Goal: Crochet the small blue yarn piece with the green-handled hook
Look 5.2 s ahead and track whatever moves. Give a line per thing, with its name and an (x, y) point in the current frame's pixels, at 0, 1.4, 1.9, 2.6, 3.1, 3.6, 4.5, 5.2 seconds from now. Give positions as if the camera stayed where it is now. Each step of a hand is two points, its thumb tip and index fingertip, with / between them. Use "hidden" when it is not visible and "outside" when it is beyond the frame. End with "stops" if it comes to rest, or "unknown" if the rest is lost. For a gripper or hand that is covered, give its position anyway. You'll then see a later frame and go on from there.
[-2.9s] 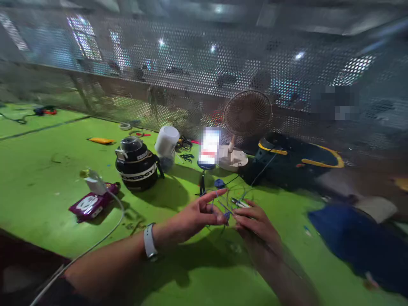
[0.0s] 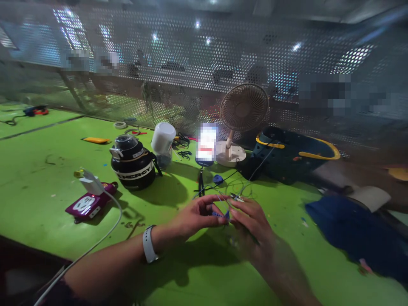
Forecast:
green-handled crochet hook: (247, 231) (253, 221) (254, 226) (263, 216) (267, 219) (265, 214) (259, 220) (262, 217)
small blue crocheted yarn piece: (226, 217) (224, 209) (229, 212) (226, 207) (228, 213) (226, 213) (224, 210) (222, 215)
left hand: (226, 221)/(229, 198) (222, 212)/(213, 173) (224, 217)/(219, 180) (220, 210)/(218, 178) (220, 215)/(219, 180) (220, 214)/(219, 176) (219, 211)/(220, 179) (220, 219)/(221, 186)
right hand: (231, 221)/(230, 214) (235, 213)/(232, 210) (237, 216)/(235, 208) (243, 210)/(241, 205) (250, 215)/(248, 210) (250, 211)/(246, 210) (240, 214)/(234, 210) (232, 229)/(223, 223)

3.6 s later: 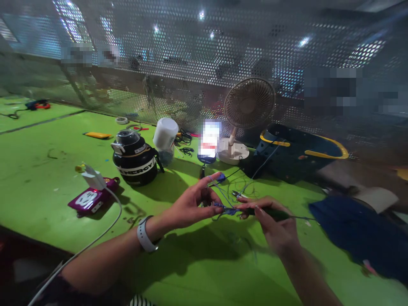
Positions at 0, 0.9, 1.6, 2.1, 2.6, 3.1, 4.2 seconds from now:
green-handled crochet hook: (269, 213) (263, 219) (266, 216) (269, 213) (251, 209) (255, 222) (260, 232)
small blue crocheted yarn piece: (229, 211) (227, 209) (225, 213) (223, 207) (220, 204) (228, 209) (224, 209)
left hand: (222, 212)/(222, 173) (221, 209)/(223, 176) (223, 217)/(224, 183) (217, 207)/(221, 177) (225, 212)/(222, 175) (225, 208)/(221, 179) (221, 209)/(219, 176)
right hand: (254, 210)/(249, 208) (243, 212)/(237, 209) (235, 227)/(226, 221) (248, 210)/(246, 207) (238, 202)/(235, 204) (233, 215)/(232, 210) (239, 222)/(235, 217)

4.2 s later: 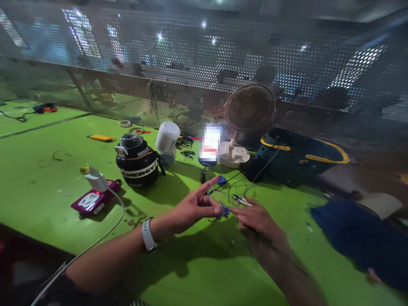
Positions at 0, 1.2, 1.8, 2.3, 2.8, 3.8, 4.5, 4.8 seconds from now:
green-handled crochet hook: (260, 235) (251, 240) (267, 218) (250, 235) (269, 224) (268, 216) stops
small blue crocheted yarn piece: (224, 212) (230, 218) (216, 215) (231, 216) (230, 213) stops
left hand: (221, 212)/(220, 179) (226, 221)/(229, 191) (214, 214)/(228, 194) (233, 223)/(223, 184) (224, 211)/(227, 189) (223, 210)/(225, 184) stops
right hand: (239, 226)/(235, 220) (234, 225)/(231, 217) (253, 215)/(250, 214) (235, 223)/(232, 211) (248, 217)/(248, 211) (256, 210)/(251, 209) stops

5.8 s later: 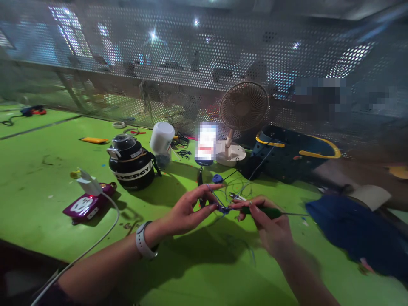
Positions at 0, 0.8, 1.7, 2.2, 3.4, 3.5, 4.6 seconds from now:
green-handled crochet hook: (264, 212) (262, 212) (261, 214) (240, 237) (251, 211) (255, 218) (256, 231)
left hand: (216, 208)/(221, 202) (214, 211)/(222, 202) (215, 210)/(224, 194) (221, 210)/(218, 184) (221, 213)/(221, 187) (223, 213)/(219, 185) (218, 209)/(223, 189)
right hand: (250, 205)/(246, 207) (247, 206)/(242, 208) (244, 207)/(240, 209) (228, 224)/(220, 214) (239, 206)/(235, 209) (236, 212)/(234, 209) (237, 224)/(231, 219)

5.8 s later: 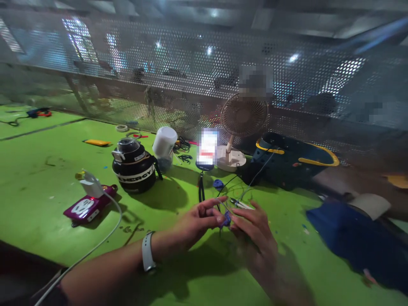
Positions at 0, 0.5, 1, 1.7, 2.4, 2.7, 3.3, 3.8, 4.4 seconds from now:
green-handled crochet hook: (250, 241) (266, 217) (253, 237) (256, 237) (264, 227) (265, 224) (266, 221) (266, 221) (245, 239)
small blue crocheted yarn piece: (226, 220) (215, 218) (229, 218) (232, 215) (230, 218) (229, 219) (227, 219) (226, 220) (224, 214)
left hand: (224, 221)/(227, 199) (216, 215)/(226, 200) (229, 225)/(223, 190) (225, 218)/(223, 192) (223, 215)/(223, 190) (223, 215)/(224, 190) (220, 212)/(223, 188) (218, 216)/(227, 195) (223, 216)/(222, 188)
right hand: (233, 225)/(229, 219) (252, 213)/(248, 212) (236, 227)/(229, 216) (238, 223)/(235, 215) (247, 224)/(245, 219) (249, 220)/(246, 217) (253, 219)/(248, 215) (252, 216)/(246, 215) (231, 230)/(225, 222)

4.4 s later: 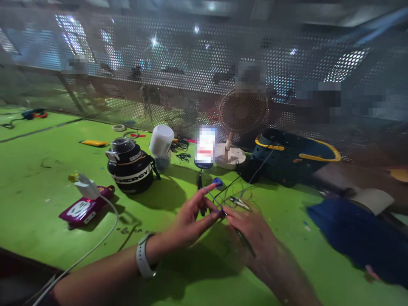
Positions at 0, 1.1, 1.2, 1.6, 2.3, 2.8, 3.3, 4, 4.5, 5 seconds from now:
green-handled crochet hook: (244, 240) (249, 212) (249, 212) (248, 213) (252, 231) (251, 231) (254, 242) (249, 213) (247, 240) (267, 225)
small blue crocheted yarn piece: (222, 214) (223, 206) (225, 207) (221, 212) (222, 221) (223, 219) (220, 215) (222, 218) (223, 218) (213, 213)
right hand: (230, 230)/(223, 222) (238, 205)/(233, 208) (239, 205)/(235, 207) (237, 208)/(234, 209) (231, 224)/(227, 218) (230, 222)/(225, 217) (234, 230)/(229, 223) (241, 207)/(237, 209) (230, 227)/(226, 218) (247, 221)/(245, 217)

